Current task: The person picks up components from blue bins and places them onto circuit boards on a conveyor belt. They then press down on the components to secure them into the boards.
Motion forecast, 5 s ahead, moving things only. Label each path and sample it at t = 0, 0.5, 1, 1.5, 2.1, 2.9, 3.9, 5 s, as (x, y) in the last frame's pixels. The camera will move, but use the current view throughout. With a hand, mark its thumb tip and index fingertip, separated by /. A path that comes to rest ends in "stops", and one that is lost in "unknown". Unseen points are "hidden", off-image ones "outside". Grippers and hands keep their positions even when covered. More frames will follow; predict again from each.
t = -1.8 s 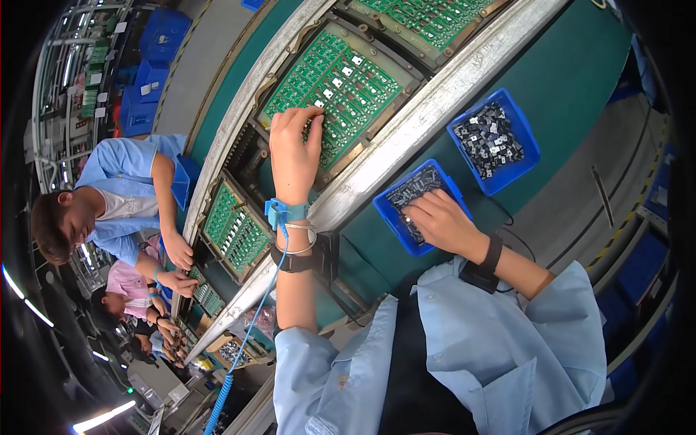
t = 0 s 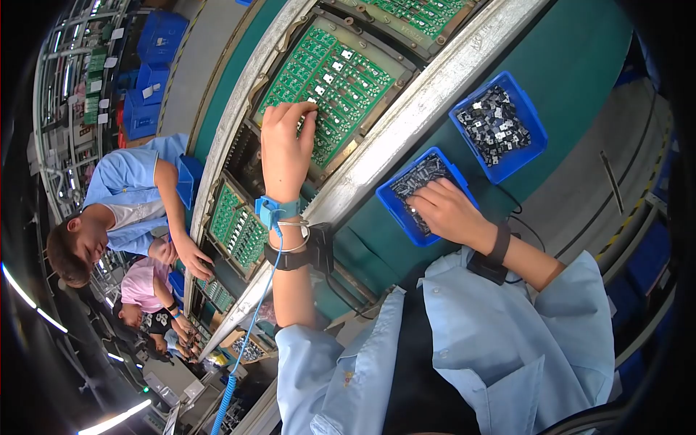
left hand: (312, 114)/(311, 109) (312, 117)/(312, 113) (310, 117)/(310, 113) (312, 115)/(311, 111) (313, 113)/(314, 107) (332, 106)/(325, 99) (341, 162)/(337, 160) (431, 213)/(428, 206)

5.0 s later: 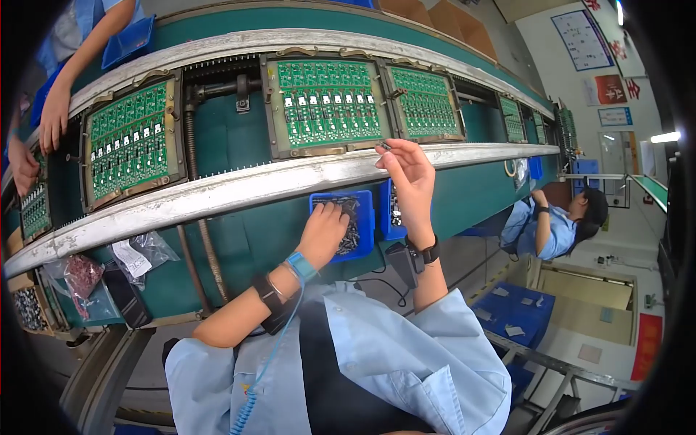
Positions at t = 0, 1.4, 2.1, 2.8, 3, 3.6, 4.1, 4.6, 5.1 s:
small black capacitor: (385, 146) (338, 107) (336, 110) (335, 110) (337, 113) (340, 107) (338, 100) hidden hidden
small black capacitor: hidden hidden hidden hidden hidden hidden hidden (359, 187) (351, 122)
left hand: (338, 227)/(339, 219) (338, 228)/(343, 221) (339, 229)/(346, 219) (341, 229)/(349, 220) (342, 228)/(350, 219) (344, 227)/(349, 219) (344, 226)/(350, 220) (353, 197)/(356, 194) (347, 124)/(349, 113)
right hand: (386, 153)/(385, 139) (342, 109)/(343, 107) (339, 109)/(341, 108) (340, 111)/(343, 108) (339, 115)/(342, 113) (364, 119)/(339, 110) (366, 106)/(340, 95) (386, 210)/(380, 202) (364, 222)/(367, 219)

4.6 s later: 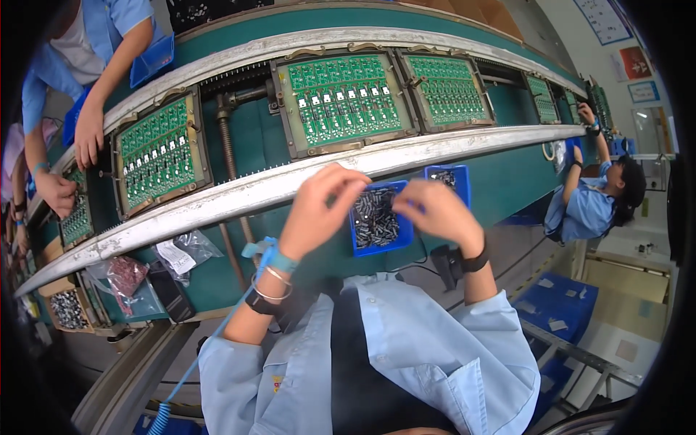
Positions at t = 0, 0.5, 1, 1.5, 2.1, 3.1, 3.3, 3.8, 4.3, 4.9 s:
small black capacitor: (368, 182) (348, 120) (379, 85) (386, 80) (387, 80) (388, 82) stops
left hand: (361, 192)/(366, 189) (343, 123)/(346, 112) (376, 86)/(374, 82) (383, 79)/(382, 77) (383, 80)/(383, 78) (383, 80)/(384, 79) (385, 81)/(386, 81) (383, 81)/(384, 79) (386, 86)/(387, 82) (388, 85)/(390, 82)
right hand: (402, 202)/(395, 195) (386, 215)/(388, 212) (400, 199)/(402, 195) (405, 199)/(402, 187) (404, 199)/(401, 186) (405, 197)/(402, 183) (405, 197)/(403, 183) (407, 196)/(405, 184) stops

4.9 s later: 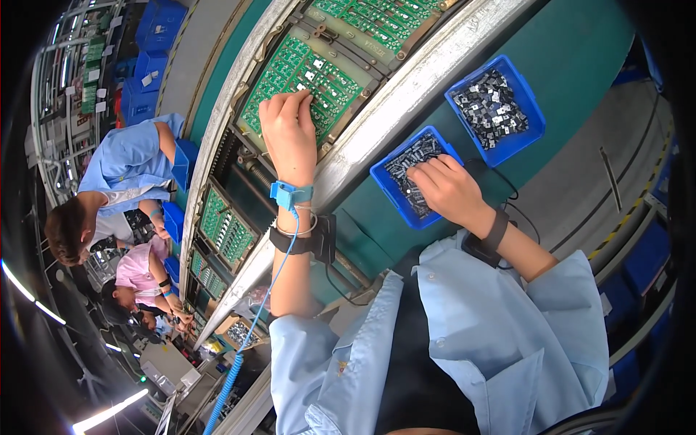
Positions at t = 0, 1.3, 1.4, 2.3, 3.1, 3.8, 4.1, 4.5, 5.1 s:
small black capacitor: hidden (325, 110) (322, 109) (313, 106) (312, 109) (316, 108) (308, 112) (313, 126) (322, 133)
left hand: (307, 99)/(306, 94) (415, 204)/(415, 198) (416, 204)/(416, 198) (422, 201)/(423, 185) (423, 198)/(422, 180) (432, 196)/(427, 179) (427, 195)/(424, 181) (459, 204)/(453, 185) (472, 208)/(467, 185)
right hand: (418, 179)/(414, 172) (328, 116)/(324, 105) (326, 114)/(322, 103) (316, 109)/(313, 102) (315, 108)/(312, 106) (317, 107)/(317, 102) (308, 112)/(309, 106) (314, 124)/(314, 117) (321, 125)/(320, 120)

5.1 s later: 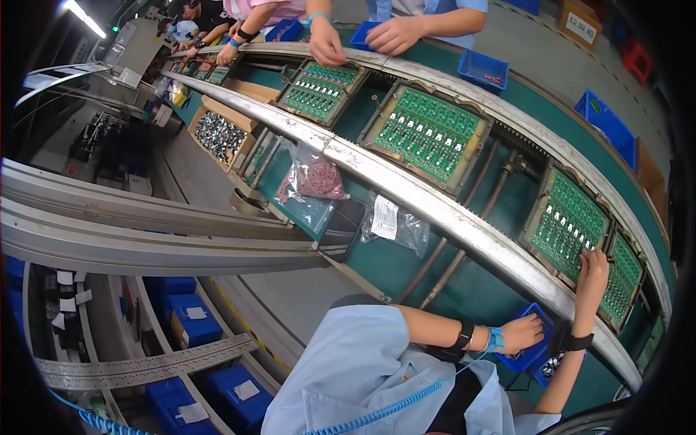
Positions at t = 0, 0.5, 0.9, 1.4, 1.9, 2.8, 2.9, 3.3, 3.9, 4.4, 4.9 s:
small black capacitor: hidden hidden (567, 292) (588, 240) (596, 233) stops
left hand: (520, 346)/(535, 336) (528, 327)/(535, 323) (563, 292)/(568, 290) (588, 240)/(588, 233) (595, 235)/(594, 229) (593, 232)/(594, 229) (594, 232)/(595, 230) stops
right hand: (589, 255)/(590, 253) (583, 267)/(581, 240) (576, 312)/(583, 297) (529, 321)/(533, 319) (538, 320)/(541, 321) stops

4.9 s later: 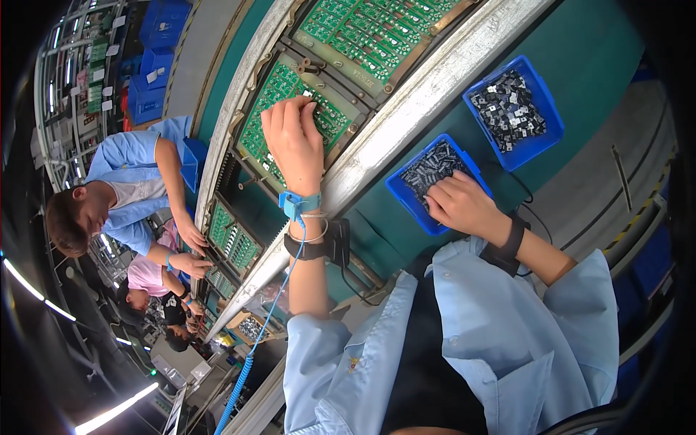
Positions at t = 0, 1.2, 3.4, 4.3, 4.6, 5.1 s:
small black capacitor: (313, 101) (313, 106) (312, 117) hidden hidden hidden
left hand: (310, 105)/(308, 103) (308, 110)/(306, 109) (308, 123)/(307, 119) (287, 215)/(282, 188) (310, 207)/(298, 191) (319, 190)/(302, 173)

